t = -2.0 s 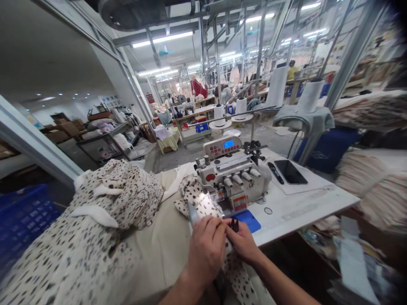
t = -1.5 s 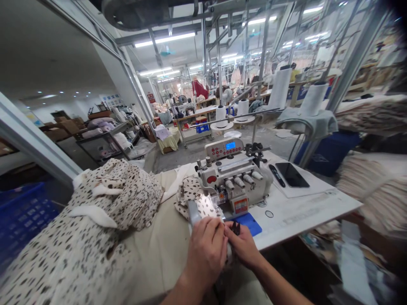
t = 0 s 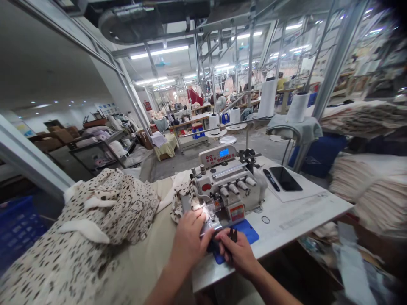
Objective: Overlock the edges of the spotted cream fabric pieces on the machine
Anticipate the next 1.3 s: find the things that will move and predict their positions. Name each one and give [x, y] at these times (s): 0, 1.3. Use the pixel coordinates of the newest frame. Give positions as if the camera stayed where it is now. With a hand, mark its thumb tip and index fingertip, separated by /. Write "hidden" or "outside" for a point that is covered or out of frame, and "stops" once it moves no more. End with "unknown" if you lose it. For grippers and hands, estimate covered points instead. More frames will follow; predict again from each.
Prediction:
spotted cream fabric piece: [184, 202] [189, 255]
left hand: [210, 227]/[209, 216] outside
right hand: [221, 232]/[218, 240] [230, 249]/[223, 253]

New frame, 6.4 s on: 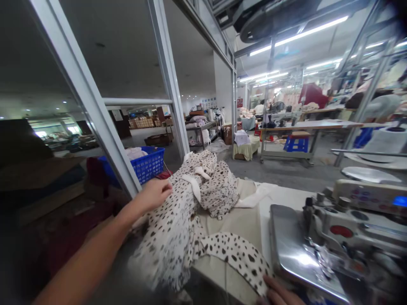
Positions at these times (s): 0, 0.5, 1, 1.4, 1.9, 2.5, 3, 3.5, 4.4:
black thread snips: hidden hidden hidden hidden hidden hidden outside outside [339, 304]
spotted cream fabric piece: hidden hidden hidden [245, 257] [240, 258] [262, 275] [276, 279] [290, 290] [285, 292]
spotted cream fabric piece: [175, 199] [177, 178] [216, 177] [206, 213] [213, 231] [215, 226] [221, 229] [221, 232] [225, 233]
left hand: [172, 191]/[172, 194] [183, 165]/[181, 163] [242, 163]/[243, 158] [200, 194]/[205, 190] [244, 232]/[241, 225] [246, 216]/[238, 216] [302, 263]/[288, 258] [304, 280]/[293, 274] [314, 280]/[301, 274]

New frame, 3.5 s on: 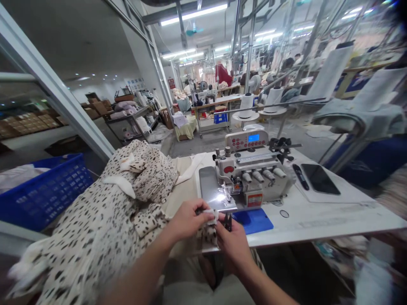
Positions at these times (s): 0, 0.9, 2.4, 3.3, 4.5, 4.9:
spotted cream fabric piece: [207, 229] [205, 233] [183, 219] [182, 218] [185, 212] [176, 215]
left hand: [214, 216]/[209, 217] [218, 213]/[214, 213] [229, 214]/[234, 207] [226, 214]/[233, 203] [227, 206]/[226, 198] [210, 198]/[216, 194]
right hand: [213, 220]/[210, 215] [216, 216]/[216, 220] [246, 204]/[246, 220] [242, 202]/[244, 211] [248, 214]/[242, 214] [247, 216]/[245, 218]

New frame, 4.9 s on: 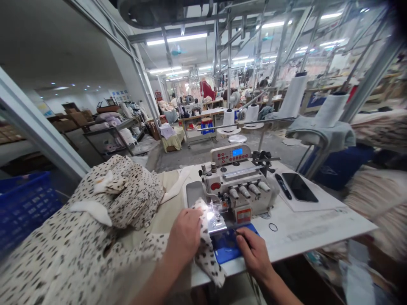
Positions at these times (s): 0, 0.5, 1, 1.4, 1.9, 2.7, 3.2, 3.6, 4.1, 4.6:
spotted cream fabric piece: [159, 247] [170, 256] [206, 257] [155, 264] [152, 266] [149, 273] [150, 272] stops
spotted cream fabric piece: [124, 257] [128, 264] [123, 273] hidden hidden hidden hidden hidden hidden hidden
spotted cream fabric piece: hidden hidden hidden outside outside outside [122, 264] [227, 256] [272, 245] [280, 243]
left hand: [199, 219]/[204, 213] [226, 242]/[232, 240] [191, 244]/[201, 237] [119, 248]/[129, 243] outside/[67, 304] [5, 304]/outside outside unknown
right hand: [238, 236]/[236, 238] [236, 236]/[231, 241] [227, 259]/[228, 243] [198, 261]/[187, 255] [195, 273]/[179, 267] [187, 274]/[165, 264] [127, 278]/[133, 231] [236, 231]/[237, 229] [300, 218]/[296, 215] [234, 269]/[225, 259]

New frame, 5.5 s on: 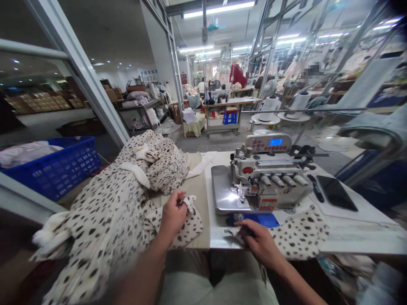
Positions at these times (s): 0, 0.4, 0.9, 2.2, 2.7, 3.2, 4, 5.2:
black thread snips: [248, 230] [243, 228] [240, 224] [249, 238] [248, 220] [253, 223] [247, 224] [261, 216]
spotted cream fabric piece: [187, 223] [187, 211] [180, 221] [176, 216] [191, 220] [190, 221] [185, 219] [198, 206]
spotted cream fabric piece: [298, 236] [298, 234] [292, 234] [232, 226] [283, 239] [285, 241] [283, 241] [288, 237]
left hand: [186, 201]/[187, 196] [201, 201]/[197, 199] [225, 224]/[221, 225] [196, 203]/[195, 208] [233, 217]/[231, 204] [238, 216]/[232, 208] [232, 219]/[227, 213] [241, 209]/[246, 209]
right hand: [244, 230]/[235, 227] [237, 228]/[229, 229] [227, 221]/[228, 228] [239, 233]/[235, 229] [234, 216]/[232, 221] [242, 217]/[243, 211] [232, 219]/[236, 228] [249, 207]/[250, 213]

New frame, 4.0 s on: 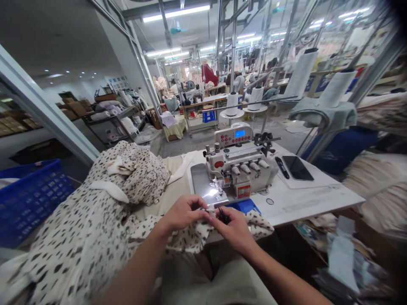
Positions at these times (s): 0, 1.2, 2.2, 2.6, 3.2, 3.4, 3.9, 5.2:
black thread snips: [223, 217] [237, 206] hidden hidden hidden hidden [240, 222] [278, 236]
spotted cream fabric piece: [156, 229] [164, 220] [162, 222] [163, 222] [163, 223] [165, 221] [159, 224] [169, 224]
spotted cream fabric piece: [253, 225] [259, 220] [226, 217] [226, 217] [229, 214] [231, 213] [219, 215] [225, 223]
left hand: [209, 216]/[206, 211] [218, 204]/[223, 203] [220, 206]/[222, 203] [217, 210]/[224, 200] [220, 208]/[223, 201] [224, 209]/[220, 196] [198, 188]/[200, 182] [200, 192]/[201, 186]
right hand: [209, 216]/[215, 224] [225, 200]/[227, 206] [233, 198]/[236, 206] [232, 197]/[234, 204] [241, 200]/[243, 209] [250, 212]/[250, 221] [228, 218]/[237, 227] [265, 232]/[264, 242]

